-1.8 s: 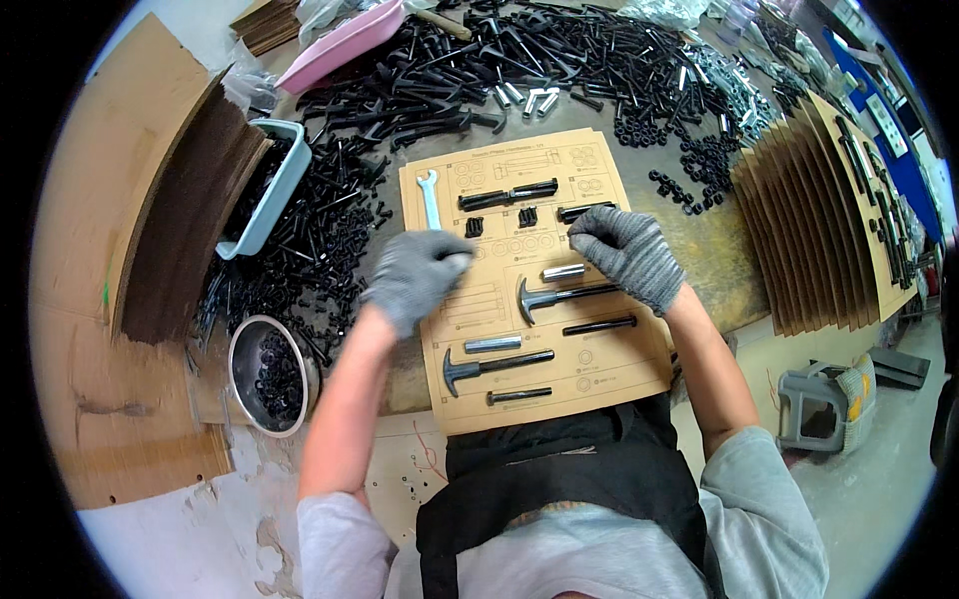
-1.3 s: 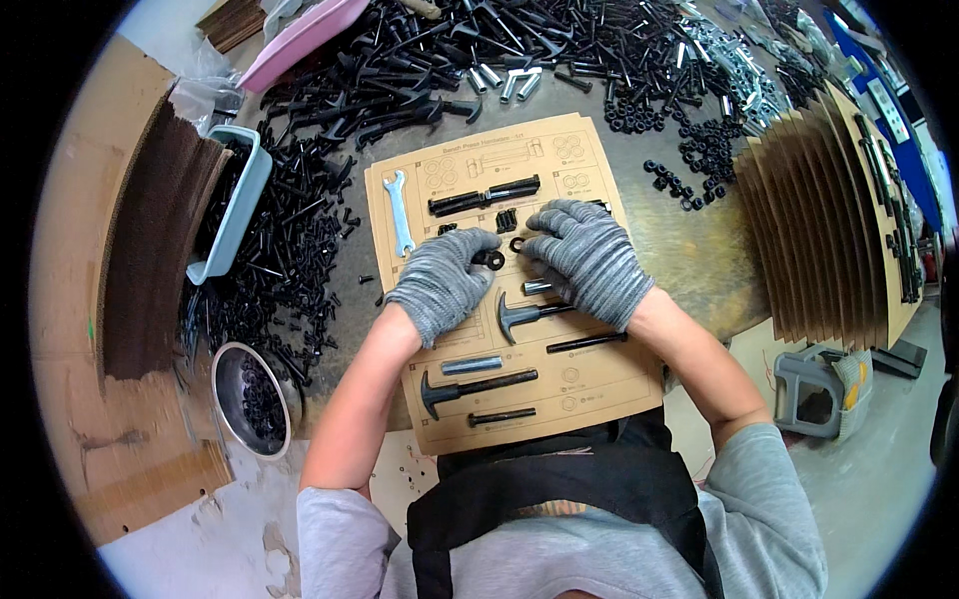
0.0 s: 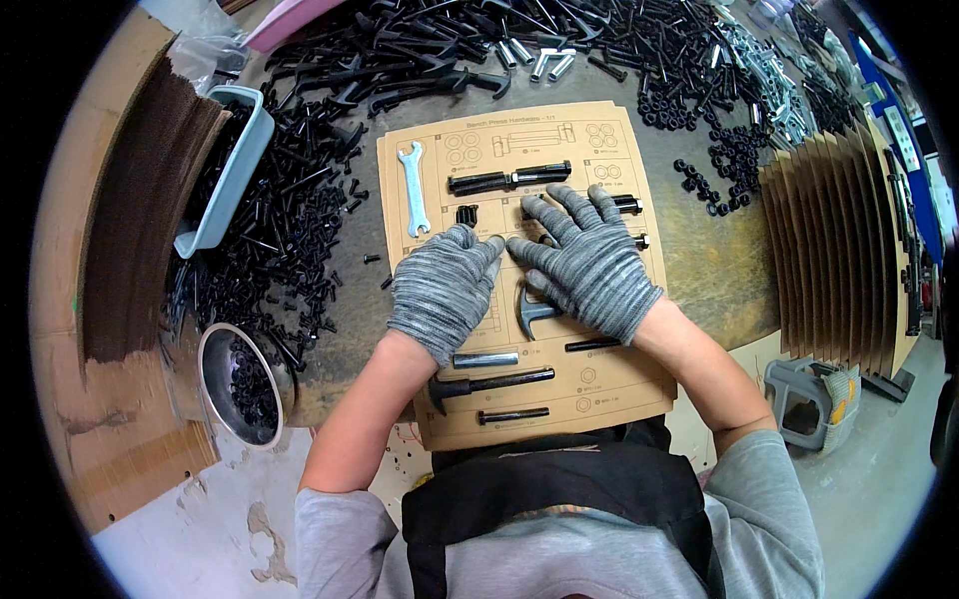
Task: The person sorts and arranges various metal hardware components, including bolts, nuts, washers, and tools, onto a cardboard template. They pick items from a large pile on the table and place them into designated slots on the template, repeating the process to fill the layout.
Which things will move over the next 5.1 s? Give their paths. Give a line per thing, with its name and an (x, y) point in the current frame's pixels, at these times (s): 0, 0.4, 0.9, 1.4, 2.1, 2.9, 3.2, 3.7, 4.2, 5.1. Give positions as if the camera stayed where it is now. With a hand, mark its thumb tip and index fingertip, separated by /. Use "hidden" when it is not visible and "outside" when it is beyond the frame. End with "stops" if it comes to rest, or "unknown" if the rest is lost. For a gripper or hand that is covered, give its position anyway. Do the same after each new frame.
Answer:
bunch of large black washers: (502, 244) (503, 244) (540, 239) (543, 241) (524, 244) stops
bunch of small black washers: hidden hidden hidden hidden hidden (231, 387) (242, 313) (464, 157) (462, 156) (478, 150)
left hand: (492, 264)/(491, 247) (492, 267)/(488, 249) (514, 266)/(512, 249) (531, 265)/(526, 248) (311, 309)/(303, 292) (241, 364)/(243, 360) (259, 296)/(261, 286) (466, 148)/(466, 138) (291, 195)/(302, 176) (212, 352)/(203, 329)
right hand: (529, 277)/(520, 241) (529, 276)/(520, 240) (577, 236)/(569, 213) (569, 272)/(561, 240) (636, 248)/(624, 222) (594, 277)/(579, 259) (601, 254)/(589, 239) (625, 240)/(614, 217) (542, 208)/(538, 193) (488, 147)/(498, 133)

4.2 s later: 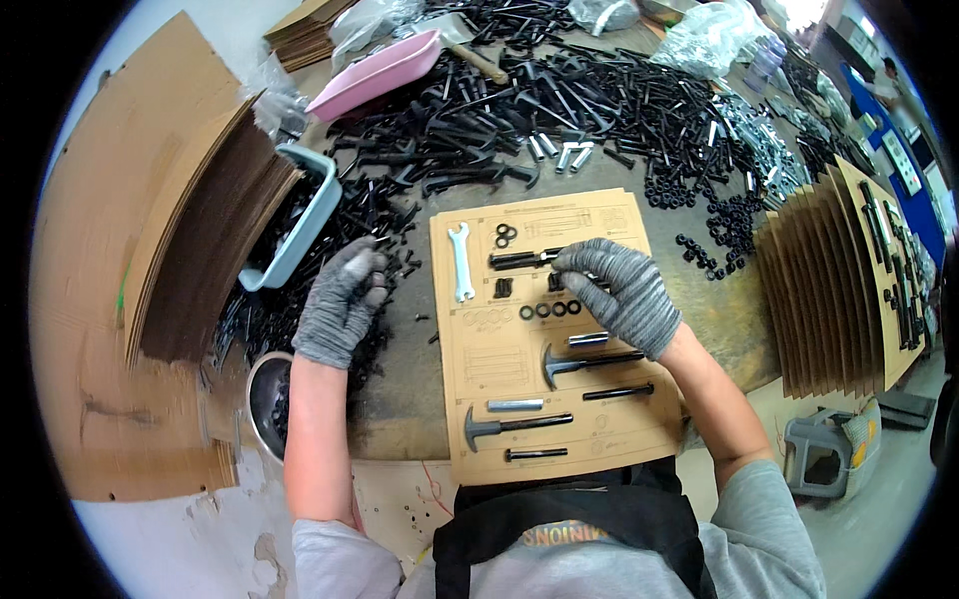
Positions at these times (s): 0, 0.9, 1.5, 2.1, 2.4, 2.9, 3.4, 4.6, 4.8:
left hand: (367, 252)/(374, 238) (265, 374)/(258, 354) (278, 392)/(274, 373) (280, 411)/(264, 377) (280, 399)/(266, 376) (275, 402)/(260, 382) (270, 371)/(260, 354) (500, 243)/(491, 221) (495, 243)/(491, 230)
right hand: (565, 277)/(561, 266) (522, 229)/(531, 217) (535, 220)/(537, 216) (520, 225)/(527, 220) (533, 220)/(534, 215) (532, 218)/(534, 215) (518, 220)/(521, 216) (524, 233)/(521, 226) (516, 233)/(519, 232)

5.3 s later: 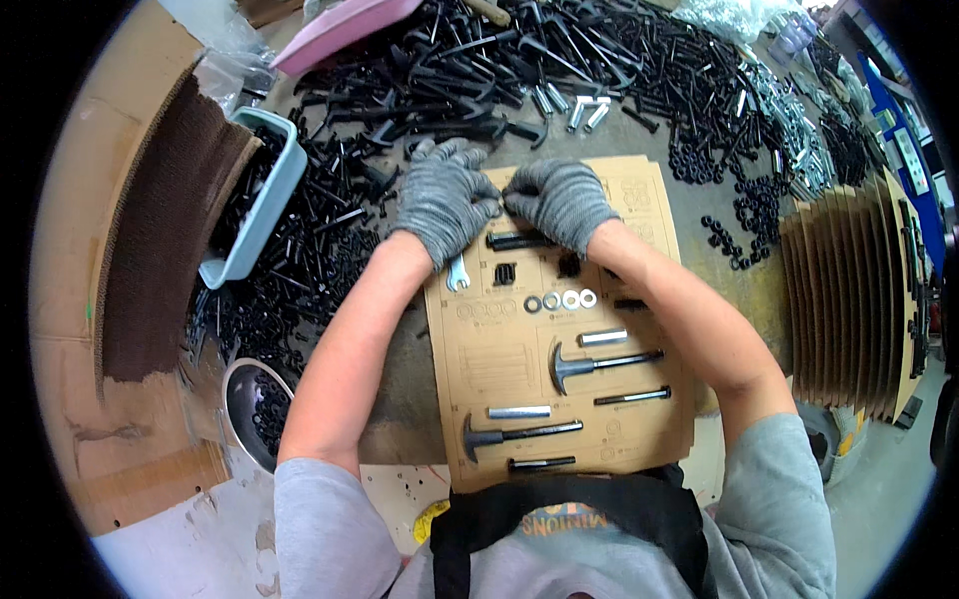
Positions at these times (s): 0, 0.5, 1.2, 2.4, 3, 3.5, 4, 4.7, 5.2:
bunch of four black nuts: hidden hidden hidden (731, 281) (741, 277) (636, 186) stops
pair of black nuts: hidden hidden hidden hidden hidden hidden hidden (721, 226) (737, 251)
left hand: (491, 205)/(485, 191) (408, 265)/(409, 226) (399, 364)/(389, 327) (709, 274)/(711, 255) (728, 286)/(718, 272) (615, 191)/(602, 176) (613, 207)/(609, 176) (492, 232)/(483, 204) (381, 346)/(376, 328)
right hand: (511, 201)/(514, 192) (684, 216)/(673, 217) (709, 298)/(710, 272) (726, 294)/(731, 267) (732, 289)/(739, 280) (647, 194)/(651, 190) (633, 202)/(632, 180) (710, 234)/(720, 220) (727, 253)/(731, 247)

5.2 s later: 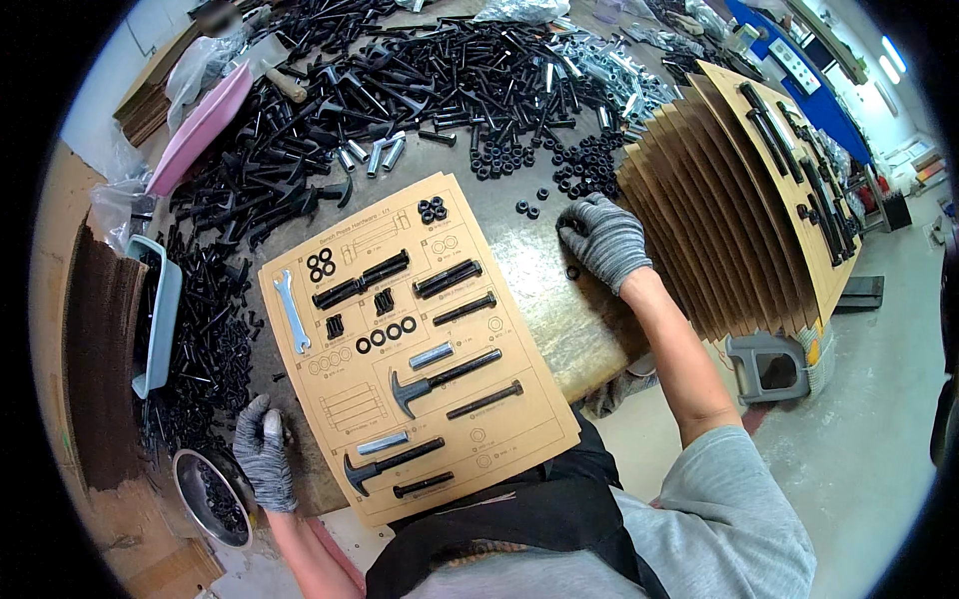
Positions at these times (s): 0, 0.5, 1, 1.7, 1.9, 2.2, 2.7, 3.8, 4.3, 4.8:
pair of black nuts: (568, 223) (567, 226) (494, 234) (444, 245) stops
black lock nut: hidden hidden hidden (523, 207) (520, 248) (514, 327) (495, 325) stops
black lock nut: hidden hidden hidden hidden hidden (535, 318) (519, 326) (477, 436) stops
black lock nut: hidden hidden hidden hidden hidden (543, 321) (528, 330) hidden (479, 467) (479, 467)
bunch of four black hex nuts: hidden hidden hidden hidden hidden hidden hidden hidden (606, 210) (584, 238)
left hand: (272, 415)/(265, 400) (266, 421)/(261, 408) (274, 422)/(267, 411) (275, 424)/(269, 414) (272, 413)/(266, 403) (271, 412)/(264, 400) (271, 411)/(264, 400) (271, 408)/(266, 394) (264, 406)/(258, 394) (510, 246)/(507, 229)
right hand: (564, 229)/(569, 222) (576, 233)/(569, 221) (501, 239)/(503, 224) (535, 208)/(536, 196) (528, 216)/(528, 203) (521, 331)/(518, 318) (512, 337)/(510, 323) (502, 465)/(495, 446) (599, 217)/(608, 197) (586, 264)/(593, 235)

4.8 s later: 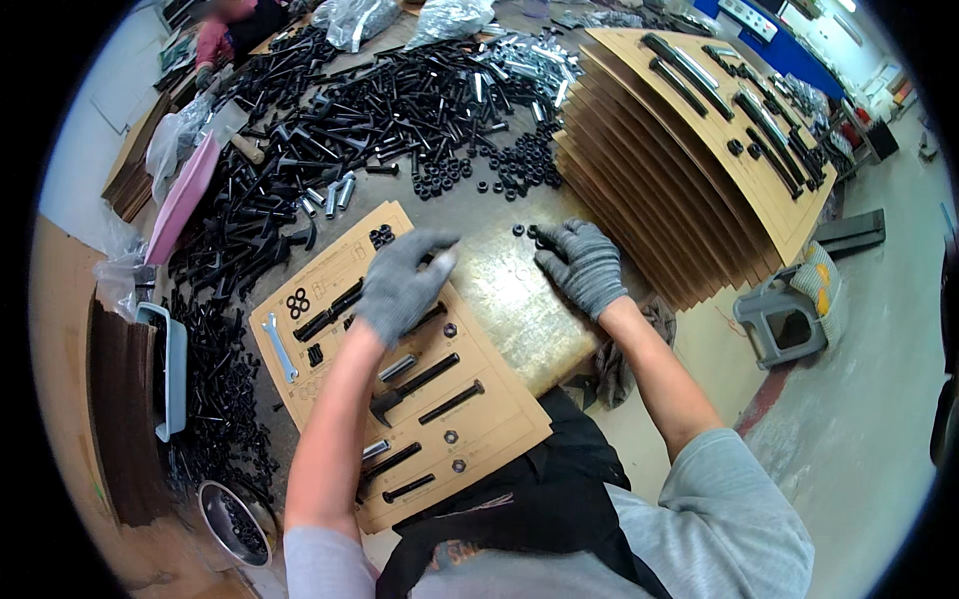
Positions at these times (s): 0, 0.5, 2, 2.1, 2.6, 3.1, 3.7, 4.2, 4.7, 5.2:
printed cardboard template with hardware: (390, 367) (390, 367) (390, 367) (390, 367) (390, 367) (394, 369) (383, 368) (383, 371) (329, 367) (306, 191)
bunch of four black hex nuts: (532, 234) (522, 229) (308, 389) stops
left hand: (450, 256)/(450, 240) (509, 203)/(506, 189) (312, 391)/(305, 380) (319, 390)/(311, 379) (312, 400)/(304, 388) (385, 529)/(382, 530) (357, 525)/(362, 518) (351, 516)/(340, 500) (273, 524)/(264, 497) (110, 422)/(118, 351)
right hand: (541, 258)/(545, 229) (529, 243)/(540, 240) (340, 376)/(334, 364) (342, 375)/(335, 365) (330, 363)/(329, 350) (414, 199)/(412, 187) (427, 223)/(425, 220) (441, 253)/(436, 234) (429, 217)/(423, 204) (524, 43)/(523, 31)

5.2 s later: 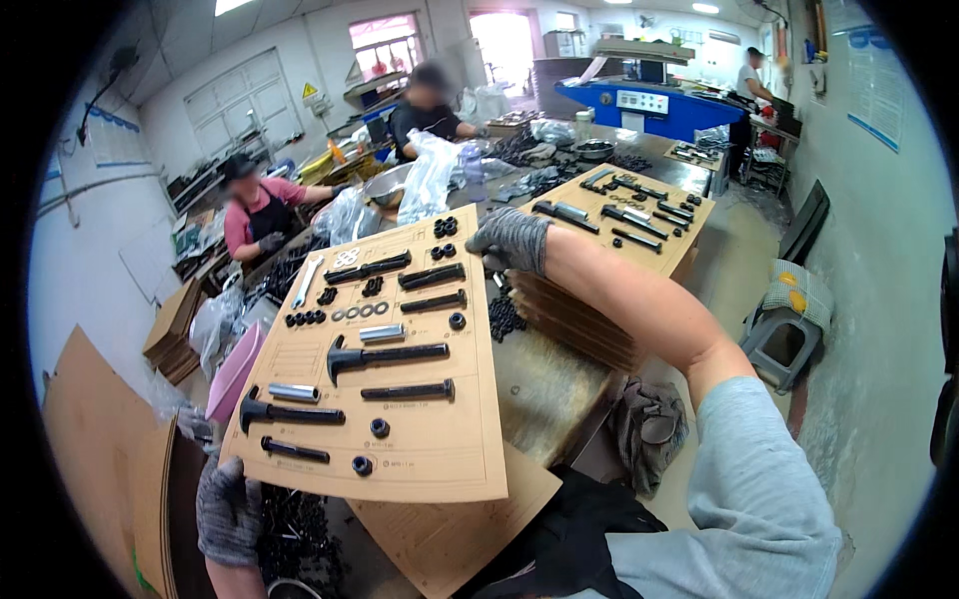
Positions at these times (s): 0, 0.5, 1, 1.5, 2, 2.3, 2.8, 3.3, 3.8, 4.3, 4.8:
printed cardboard template with hardware: (375, 344) (549, 215) (616, 211) (614, 219) (604, 218) stops
black hex bolt: hidden hidden hidden hidden hidden hidden hidden hidden (387, 450) (389, 470) (372, 463)
left hand: (230, 465)/(240, 431) (391, 251)/(395, 243) (488, 209)/(487, 203) (495, 216)/(495, 212) (375, 339)/(370, 330) (342, 525)/(337, 514) (357, 541)/(348, 532) (365, 546)/(360, 540) (362, 506)/(344, 492) (383, 480)/(382, 470) (377, 473)/(366, 462)
right hand: (463, 246)/(461, 238) (641, 160)/(643, 160) (701, 183)/(704, 181) (698, 194)/(702, 198) (732, 171)/(733, 165) (507, 416)/(497, 395) (468, 315)/(473, 298) (470, 306)/(478, 300) (401, 454)/(404, 447) (417, 449)/(411, 441) (394, 432)/(387, 425)

